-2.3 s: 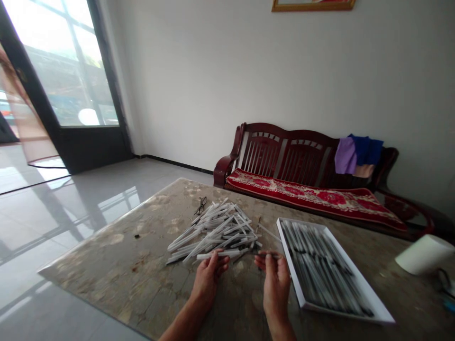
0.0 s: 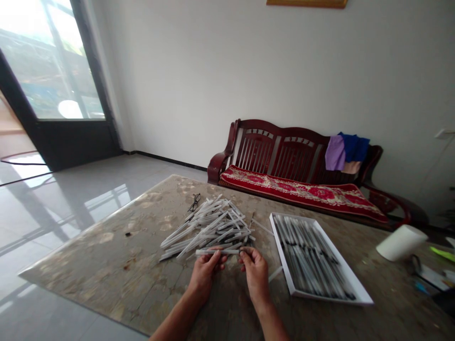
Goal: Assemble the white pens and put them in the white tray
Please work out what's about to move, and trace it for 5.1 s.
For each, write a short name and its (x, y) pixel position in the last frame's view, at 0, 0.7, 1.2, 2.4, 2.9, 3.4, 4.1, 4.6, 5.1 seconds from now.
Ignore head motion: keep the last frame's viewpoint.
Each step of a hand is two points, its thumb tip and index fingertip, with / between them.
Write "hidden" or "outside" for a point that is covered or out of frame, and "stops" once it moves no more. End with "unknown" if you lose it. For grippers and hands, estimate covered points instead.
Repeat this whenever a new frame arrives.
white pen: (218, 252) (219, 254) (220, 255) (223, 258) (305, 253) (314, 247) hidden hidden hidden
left hand: (222, 251)/(221, 251) (224, 253)/(224, 253) (225, 254)/(225, 254) (227, 257)/(227, 257) (232, 259)/(232, 256) (231, 258)/(230, 264) (231, 262)/(233, 263) (219, 256)/(225, 253) (215, 252)/(217, 253)
right hand: (241, 251)/(240, 250) (243, 252)/(238, 264) (240, 257)/(239, 266) (243, 256)/(241, 279) (302, 244)/(298, 252) (312, 237)/(309, 237) (261, 258)/(261, 256) (277, 262)/(272, 263) (275, 260)/(271, 260)

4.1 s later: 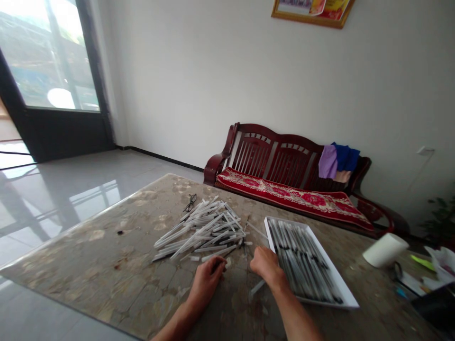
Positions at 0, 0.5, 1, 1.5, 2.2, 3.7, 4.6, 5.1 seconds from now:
white pen: (218, 253) (218, 253) (220, 252) (224, 259) (224, 278) (208, 255) (212, 255) (213, 257)
thin black pen refill: hidden (259, 256) (254, 258) (251, 262) (232, 284) hidden hidden hidden
left hand: (226, 264)/(227, 265) (214, 258)/(219, 255) (210, 254)/(212, 255) (214, 259)/(215, 259) (218, 275)/(220, 276) (206, 253)/(207, 251) (209, 255)/(208, 251) (211, 255)/(210, 252)
right hand: (255, 261)/(254, 259) (270, 265)/(266, 266) (269, 263)/(265, 263) (266, 264)/(261, 264) (239, 281)/(230, 279) (232, 243)/(226, 242) (237, 251)/(238, 250) (237, 256)/(240, 254)

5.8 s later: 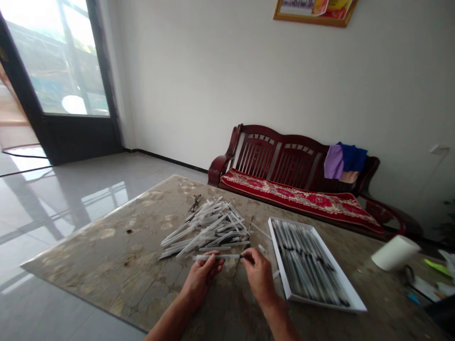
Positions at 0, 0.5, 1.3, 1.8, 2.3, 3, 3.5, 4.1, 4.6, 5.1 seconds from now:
white pen: (218, 257) (218, 258) (220, 260) (222, 261) (223, 264) (226, 270) (314, 262) hidden hidden hidden
white pen: hidden hidden hidden hidden hidden hidden (215, 249) (215, 249) (228, 251) (215, 255)
left hand: (219, 256)/(216, 253) (218, 256)/(217, 255) (219, 257)/(220, 258) (221, 257)/(222, 259) (222, 259)/(223, 261) (227, 265)/(227, 264) (227, 262)/(227, 258) (230, 269)/(230, 268) (229, 263)/(229, 256) (218, 254)/(219, 255)
right hand: (244, 259)/(242, 257) (243, 257)/(240, 261) (242, 259)/(240, 271) (240, 263)/(241, 274) (244, 263)/(241, 283) (245, 282)/(246, 291) (312, 250)/(312, 258) (249, 245)/(246, 241) (244, 258)/(241, 259) (242, 257)/(241, 263)

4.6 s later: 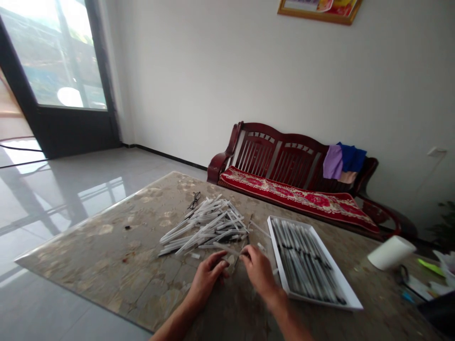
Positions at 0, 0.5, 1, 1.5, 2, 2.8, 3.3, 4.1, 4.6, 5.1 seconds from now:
white pen: (227, 249) (215, 253) (203, 250) (203, 249) (207, 250) (213, 252) stops
left hand: (229, 261)/(229, 254) (217, 251)/(219, 253) (206, 247)/(207, 250) (208, 247)/(208, 249) (211, 248)/(212, 251) (217, 251)/(218, 252) stops
right hand: (244, 256)/(240, 257) (241, 255)/(240, 261) (237, 250)/(232, 253) (240, 257)/(235, 258) (245, 259)/(240, 260) (250, 246)/(244, 243) (254, 252)/(248, 251) (233, 252)/(235, 250) (234, 254)/(234, 246) (233, 252)/(234, 251)

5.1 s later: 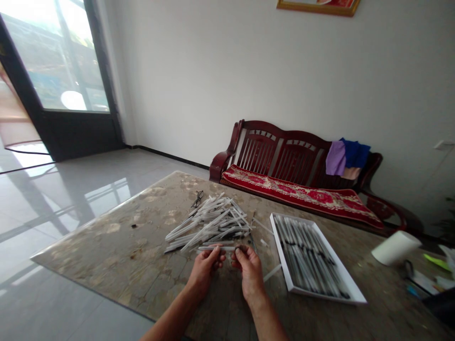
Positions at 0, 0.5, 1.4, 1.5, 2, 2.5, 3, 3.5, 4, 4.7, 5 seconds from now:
white pen: (218, 248) (218, 248) (222, 252) (222, 252) (222, 252) (223, 254) (228, 260) (217, 248) (215, 247) (220, 251) (227, 253)
translucent pen cap: hidden hidden (264, 243) (264, 243) (264, 243) (264, 243) (264, 243) (255, 245) (246, 247) (239, 252) hidden
left hand: (221, 247)/(222, 248) (221, 247)/(223, 247) (226, 252)/(227, 252) (227, 252)/(227, 253) (227, 252)/(227, 254) (227, 253)/(227, 255) (228, 260)/(231, 259) (219, 246)/(219, 247) (217, 246)/(218, 247) (223, 250)/(223, 251) (228, 256)/(228, 252)
right hand: (236, 248)/(238, 247) (237, 249)/(238, 247) (239, 252)/(238, 263) (241, 251)/(239, 266) (238, 255)/(237, 266) (241, 250)/(238, 271) (243, 256)/(239, 268) (256, 242)/(259, 236) (245, 246)/(246, 245) (236, 251)/(238, 251) (241, 253)/(240, 252)

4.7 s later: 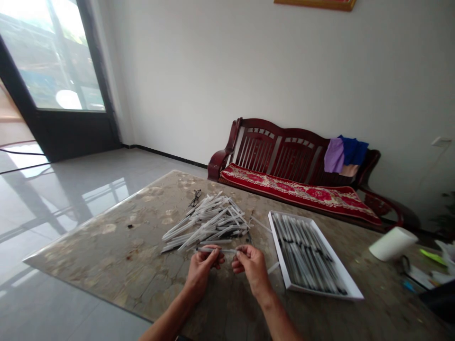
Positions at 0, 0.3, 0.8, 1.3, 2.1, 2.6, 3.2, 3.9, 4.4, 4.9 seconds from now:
white pen: (218, 250) (225, 252) (334, 257) (324, 260) hidden hidden hidden hidden hidden hidden
white pen barrel: hidden hidden hidden hidden (221, 244) (210, 249) (211, 248) (210, 247) (216, 250) (216, 249)
thin black pen refill: hidden hidden hidden (252, 241) hidden hidden (258, 236) (238, 256) (238, 258) hidden
left hand: (221, 249)/(220, 250) (225, 255)/(225, 251) (232, 261)/(231, 255) (232, 263)/(233, 261) (224, 251)/(224, 247) (222, 250)/(220, 251) (220, 248)/(219, 249) (216, 243)/(213, 246) (221, 250)/(220, 250) (221, 249)/(219, 249)
right hand: (234, 250)/(236, 250) (239, 252)/(238, 251) (329, 243)/(328, 247) (317, 248)/(317, 251) (234, 251)/(232, 250) unknown

